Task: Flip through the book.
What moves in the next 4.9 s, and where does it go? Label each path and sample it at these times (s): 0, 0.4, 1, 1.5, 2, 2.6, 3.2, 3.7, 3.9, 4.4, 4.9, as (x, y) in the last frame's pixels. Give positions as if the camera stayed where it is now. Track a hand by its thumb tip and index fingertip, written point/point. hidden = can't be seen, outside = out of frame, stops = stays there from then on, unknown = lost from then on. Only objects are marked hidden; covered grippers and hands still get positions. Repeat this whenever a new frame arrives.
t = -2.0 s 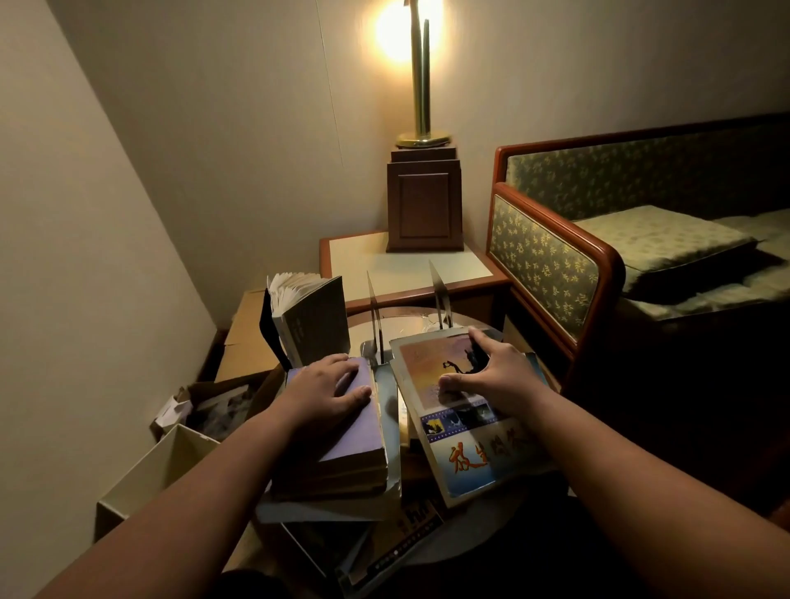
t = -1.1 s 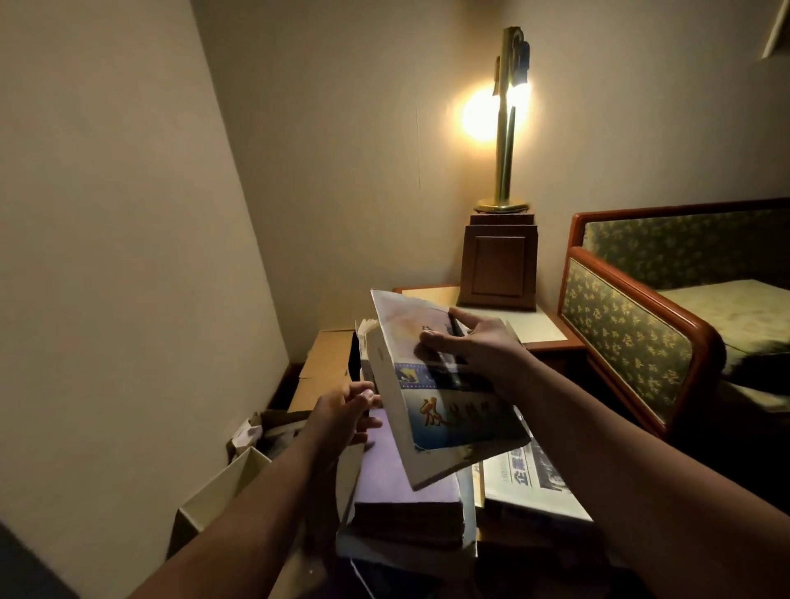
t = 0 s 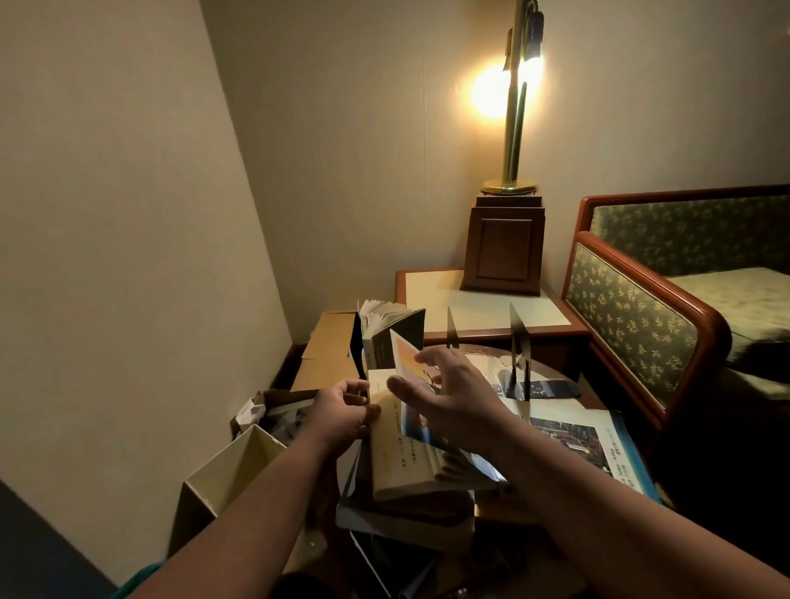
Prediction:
paperback book with blue illustrated cover: (420, 445) (425, 429) (443, 418) (457, 417) (447, 405) (453, 419) (460, 430) (469, 430) (476, 438) (487, 449) (480, 452)
left hand: (381, 408)/(373, 387) (377, 412)/(370, 389) (371, 412)/(369, 385) (424, 389)/(410, 366) (410, 390)/(408, 366) (427, 408)/(413, 378) (436, 424)/(438, 402) (455, 434)/(463, 392) (472, 416)/(471, 393) (490, 429)/(488, 397) (490, 429)/(487, 395)
right hand: (390, 383)/(411, 358) (438, 359)/(437, 341) (540, 382)/(522, 352) (525, 431)/(517, 409) (416, 425)/(422, 411) (482, 404)/(471, 367) (476, 425)/(487, 422) (539, 441)/(540, 396) (536, 461)/(538, 421) (507, 471)/(504, 431) (487, 403)/(490, 388)

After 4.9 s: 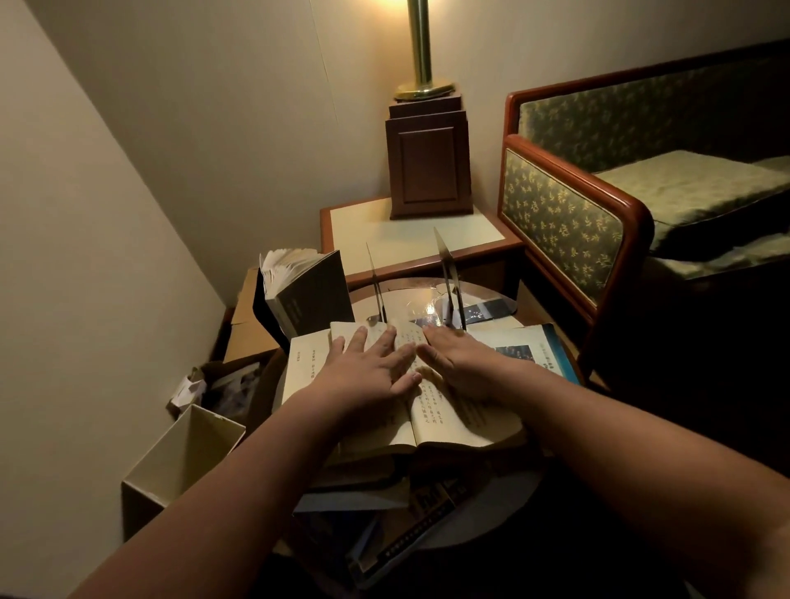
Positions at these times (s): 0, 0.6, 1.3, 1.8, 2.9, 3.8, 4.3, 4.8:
paperback book with blue illustrated cover: (413, 398) (417, 393) (409, 386) (402, 382) (418, 377) (411, 387) (429, 390) (431, 389)
left hand: (419, 373)/(415, 336) (419, 373)/(412, 331) (406, 366)/(393, 324) (372, 346)/(355, 312) (404, 342)/(405, 311) (414, 378)/(396, 330) (430, 391)/(424, 346) (446, 417)/(431, 352)
right hand: (413, 346)/(421, 326) (450, 426)/(445, 376) (421, 362)/(428, 333) (421, 364)/(427, 334) (434, 344)/(426, 325) (442, 369)/(441, 329) (486, 397)/(466, 356) (453, 414)/(450, 366)

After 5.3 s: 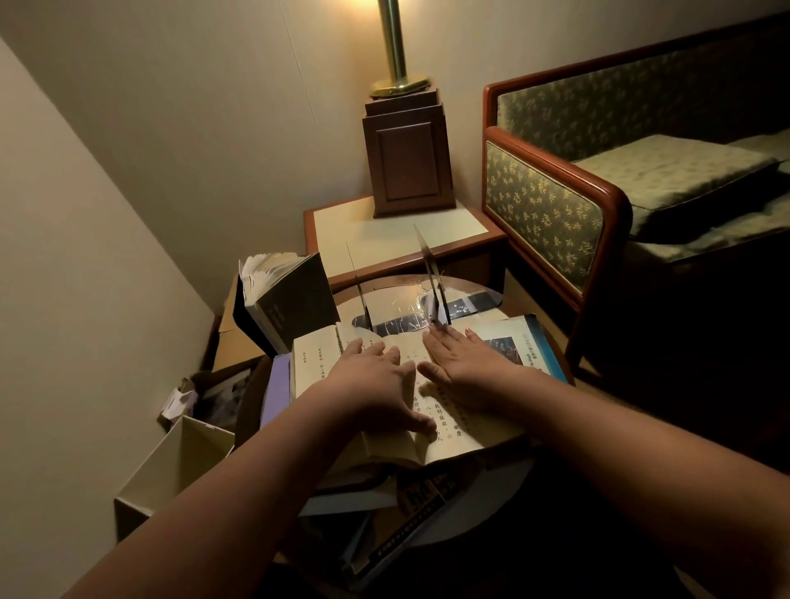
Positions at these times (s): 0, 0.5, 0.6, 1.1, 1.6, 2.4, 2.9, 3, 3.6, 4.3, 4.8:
paperback book with blue illustrated cover: (417, 393) (421, 393) (423, 392) (422, 395) (424, 390) (395, 396) (379, 405) (388, 401) (407, 394) (404, 395) (420, 388)
left hand: (435, 421)/(417, 356) (437, 424)/(418, 360) (436, 423)/(417, 359) (436, 422)/(416, 357) (433, 409)/(419, 361) (359, 381)/(351, 339) (361, 385)/(349, 340) (364, 380)/(351, 340) (363, 383)/(352, 341) (362, 383)/(352, 343) (422, 402)/(423, 351)
right hand: (417, 364)/(423, 330) (462, 436)/(453, 382) (445, 414)/(442, 369) (418, 360)/(421, 326) (438, 416)/(435, 364) (421, 401)/(422, 358) (358, 374)/(366, 338) (371, 368)/(375, 330) (437, 385)/(424, 372) (461, 368)/(451, 330) (469, 383)/(465, 354)

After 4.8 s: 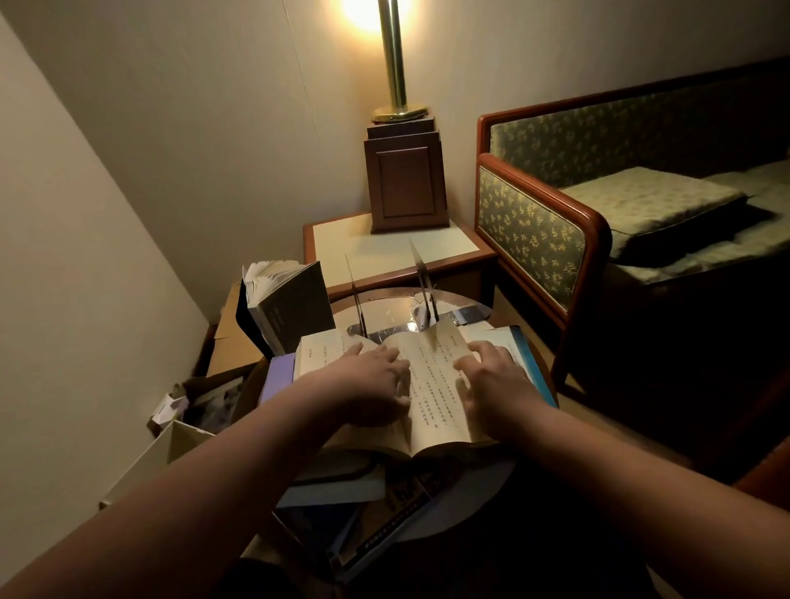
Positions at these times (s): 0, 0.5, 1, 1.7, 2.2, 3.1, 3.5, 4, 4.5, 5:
paperback book with blue illustrated cover: (410, 389) (411, 392) (413, 395) (414, 394) (410, 393) (392, 395) (391, 390) (402, 385) (444, 380) (461, 387)
left hand: (411, 401)/(414, 355) (422, 413)/(411, 361) (427, 415)/(415, 364) (427, 415)/(413, 364) (425, 410)/(410, 365) (360, 348)/(351, 335) (338, 323)/(348, 301) (385, 296)/(382, 283) (422, 308)/(426, 298) (436, 376)/(424, 332)
right hand: (456, 385)/(453, 358) (431, 383)/(422, 351) (445, 408)/(437, 368) (415, 365)/(417, 338) (432, 419)/(433, 373) (429, 427)/(430, 370) (430, 429)/(429, 370) (415, 371)/(397, 347) (450, 338)/(449, 328) (495, 385)/(480, 353)

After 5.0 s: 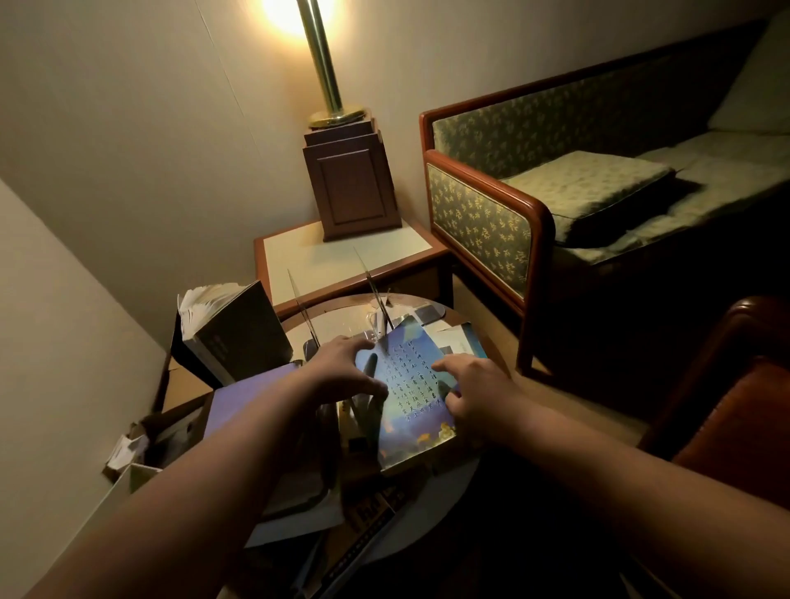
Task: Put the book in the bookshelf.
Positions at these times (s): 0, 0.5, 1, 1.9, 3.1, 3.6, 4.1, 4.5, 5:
paperback book with blue illustrated cover: (415, 395) (415, 394) (403, 397) (259, 321) (214, 302) (234, 327) (232, 332) (225, 334) (211, 328)
left hand: (389, 386)/(376, 342) (377, 357)/(371, 339) (374, 368)/(367, 341) (226, 296)/(194, 250) (188, 288)/(165, 248) (214, 337)/(192, 309) (217, 341)/(194, 320) (210, 331)/(196, 297) (205, 354)/(188, 299)
right hand: (446, 389)/(430, 358) (418, 408)/(427, 366) (404, 418)/(413, 369) (389, 413)/(388, 368) (384, 411)/(388, 368) (383, 409)/(388, 367) (262, 348)/(249, 337) (204, 321)/(245, 355) (193, 322)/(224, 341)

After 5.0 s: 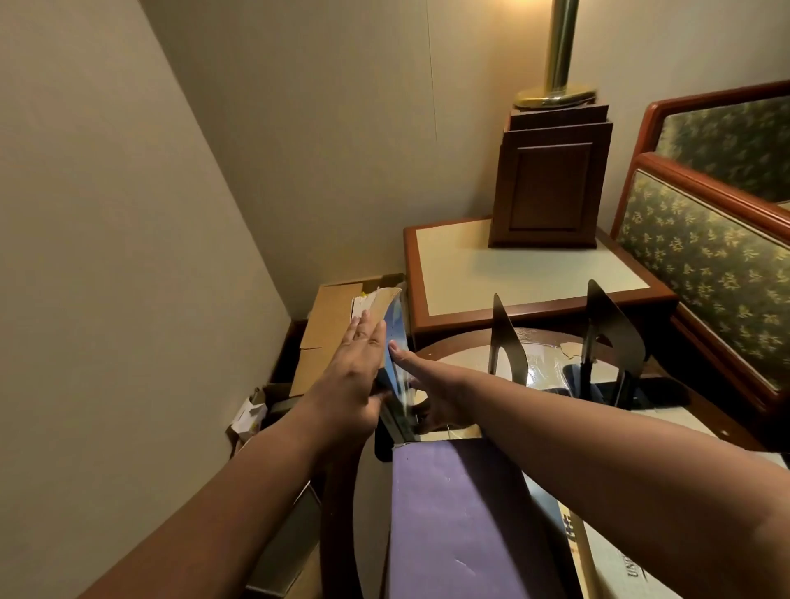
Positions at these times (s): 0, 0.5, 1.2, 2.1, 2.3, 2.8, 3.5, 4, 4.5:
paperback book with blue illustrated cover: (394, 352) (394, 359) (394, 357) (400, 370) stops
thick purple book: (463, 525) (463, 525) (463, 525) (509, 561) (513, 563) (506, 551) (515, 500) (478, 465) (479, 461)
left hand: (387, 388)/(384, 313) (413, 393)/(387, 295) (403, 398)/(371, 300) (407, 398)/(376, 300) stops
right hand: (380, 343)/(390, 359) (380, 362)/(389, 359) (385, 378)/(404, 382) outside/(405, 461) outside/(405, 482) (400, 542)/(399, 477) (426, 434)/(432, 385) (456, 393)/(443, 380) (421, 422)/(440, 370)

